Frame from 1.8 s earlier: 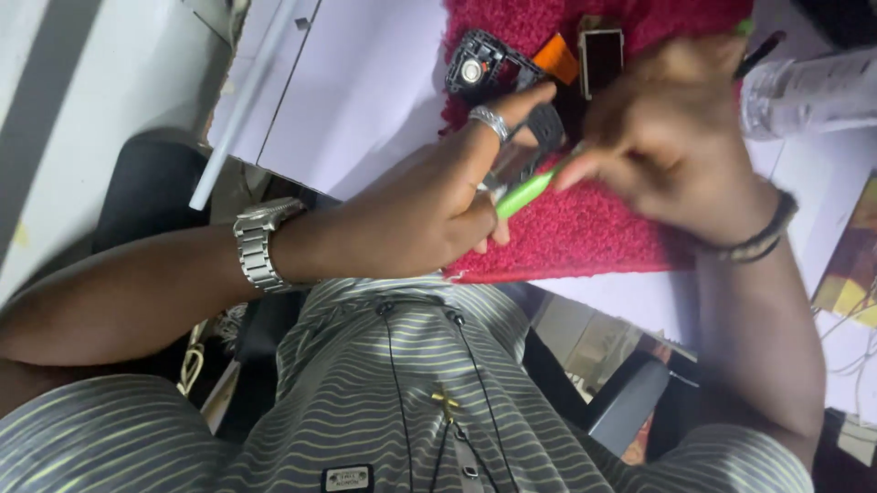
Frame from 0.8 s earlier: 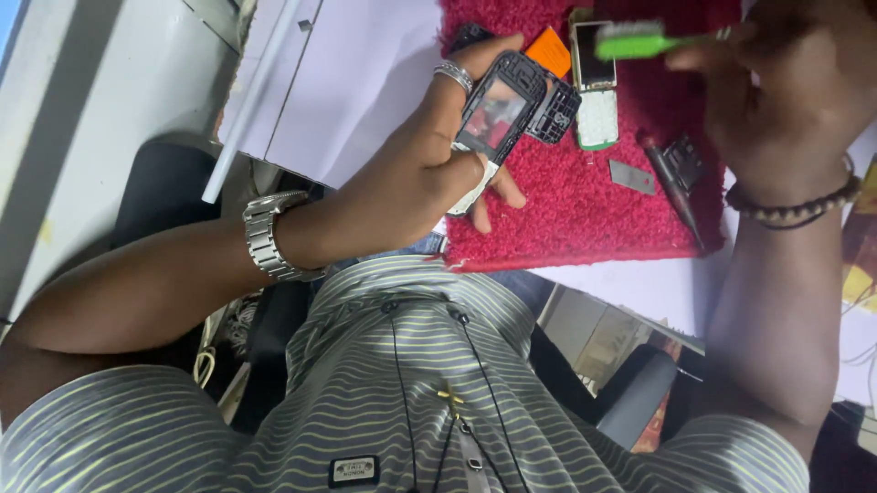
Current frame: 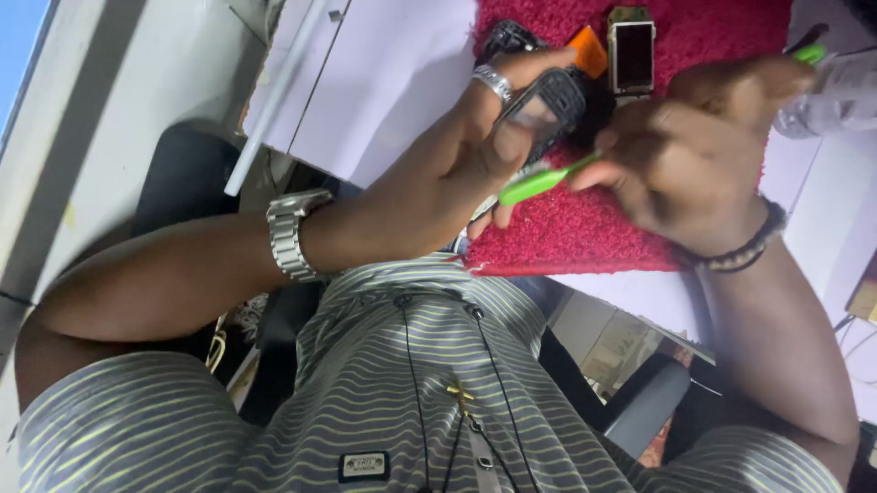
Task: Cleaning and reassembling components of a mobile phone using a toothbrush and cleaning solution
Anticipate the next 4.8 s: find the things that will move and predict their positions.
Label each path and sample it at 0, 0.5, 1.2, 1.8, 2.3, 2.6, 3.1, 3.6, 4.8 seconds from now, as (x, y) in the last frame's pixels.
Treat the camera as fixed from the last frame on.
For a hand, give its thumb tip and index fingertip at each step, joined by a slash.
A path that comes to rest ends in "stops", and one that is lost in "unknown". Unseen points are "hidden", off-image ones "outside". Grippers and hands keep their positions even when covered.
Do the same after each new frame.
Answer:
black phone front casing with white keypad: (529, 131) (528, 138) (532, 147) (546, 170) (567, 156) (534, 138) (524, 137) (532, 138) (516, 111)
green toothbrush: (592, 163) (596, 138) (765, 41) (646, 126) (622, 120) (800, 38) (709, 67) (665, 97) (616, 118)
left hand: (515, 135)/(567, 55) (516, 136)/(572, 63) (479, 114)/(583, 59) (516, 151)/(620, 103) (540, 155)/(608, 87) (522, 116)/(577, 100) (493, 181)/(584, 64) (515, 185)/(587, 75) (525, 149)/(565, 26)
right hand: (590, 193)/(618, 124) (595, 158)/(627, 125) (760, 32)/(767, 58) (684, 159)/(711, 105) (587, 142)/(651, 124) (843, 30)/(771, 73) (696, 44)/(754, 78) (625, 130)/(690, 106) (605, 118)/(578, 104)

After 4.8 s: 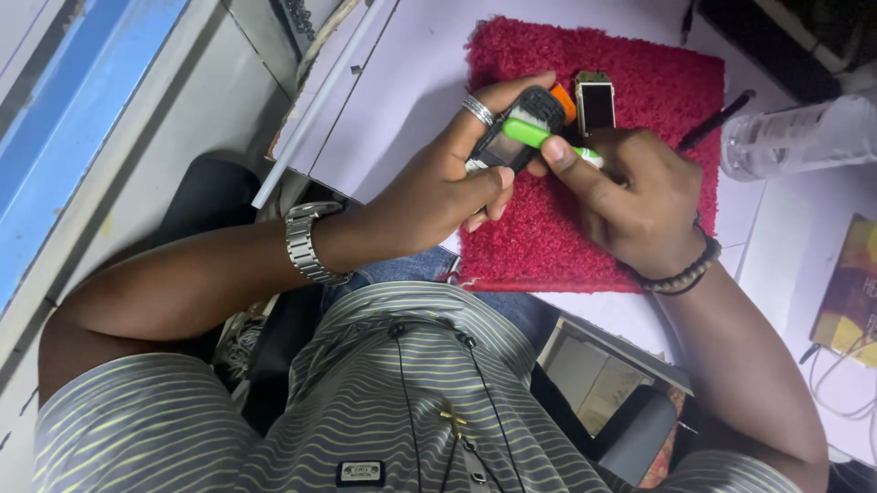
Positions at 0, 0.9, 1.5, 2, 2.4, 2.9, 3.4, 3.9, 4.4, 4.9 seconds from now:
black phone front casing with white keypad: (504, 145) (504, 148) (504, 148) (503, 156) (502, 146) (497, 140) (490, 110) (443, 131) (457, 114) (468, 120)
green toothbrush: (586, 155) (591, 151) (589, 145) (567, 161) (585, 142) (659, 93) (658, 99) (582, 149) (577, 139) (574, 140)
left hand: (512, 176)/(541, 82) (506, 181)/(542, 95) (506, 179)/(541, 85) (509, 177)/(532, 85) (502, 173)/(534, 84) (491, 121)/(532, 65) (464, 97)/(490, 31) (445, 99)/(505, 74) (498, 139)/(505, 44) (503, 145)/(530, 70)
right hand: (578, 156)/(555, 143) (547, 164)/(600, 183) (557, 160)/(554, 143) (555, 161)/(548, 142) (547, 166)/(540, 142) (652, 91)/(677, 118) (696, 88)/(691, 76) (611, 127)/(612, 117) (593, 157)/(605, 150) (579, 160)/(623, 147)

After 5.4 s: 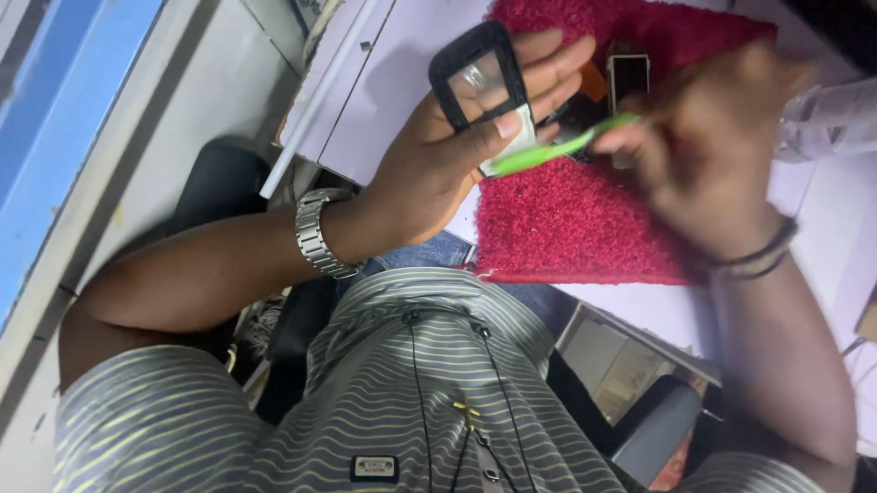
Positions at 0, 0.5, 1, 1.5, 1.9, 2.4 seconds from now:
black phone front casing with white keypad: (485, 96) (495, 113) (480, 87) (483, 94) (513, 112) (515, 127)
green toothbrush: (592, 134) (601, 127) (631, 131) (690, 65) (694, 50) (694, 50)
left hand: (518, 117)/(553, 31) (531, 138)/(583, 67) (519, 116)/(563, 37) (517, 121)/(555, 33) (538, 130)/(571, 67) (465, 66)/(580, 82)
right hand: (603, 139)/(651, 126) (607, 116)/(629, 122) (653, 112)/(674, 114) (728, 67)/(724, 72) (767, 163)/(828, 41) (686, 179)/(693, 168)

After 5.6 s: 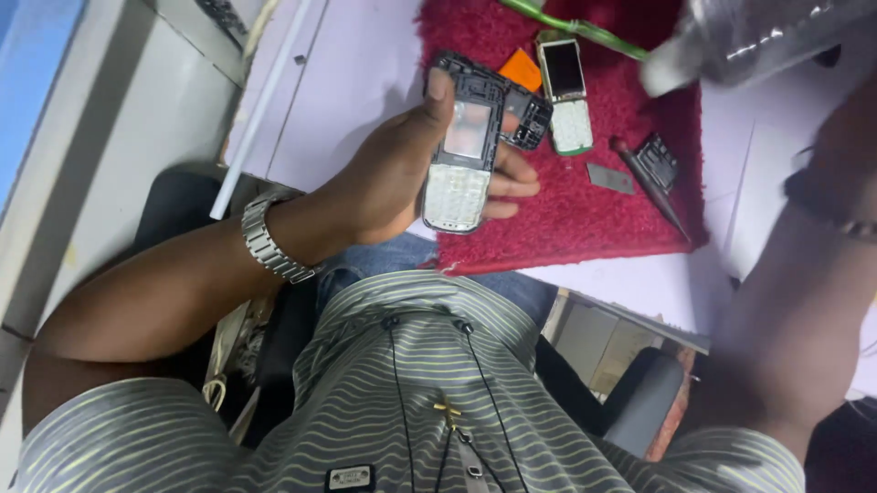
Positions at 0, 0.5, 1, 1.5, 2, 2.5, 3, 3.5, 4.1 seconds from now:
black phone front casing with white keypad: (462, 148) (466, 152) (471, 152) (436, 129) (406, 130) (393, 123) (396, 114) (492, 144) (496, 176)
green toothbrush: (575, 27) (575, 27) (575, 27) (621, 30) (456, 161) (470, 128) (529, 130) (649, 77) (595, 122)
left hand: (436, 87)/(521, 129) (442, 89)/(522, 128) (450, 95)/(528, 132) (375, 71)/(489, 102) (341, 60)/(457, 114) (329, 52)/(442, 97) (302, 73)/(461, 32) (499, 239)/(504, 95) (509, 210)/(495, 143)

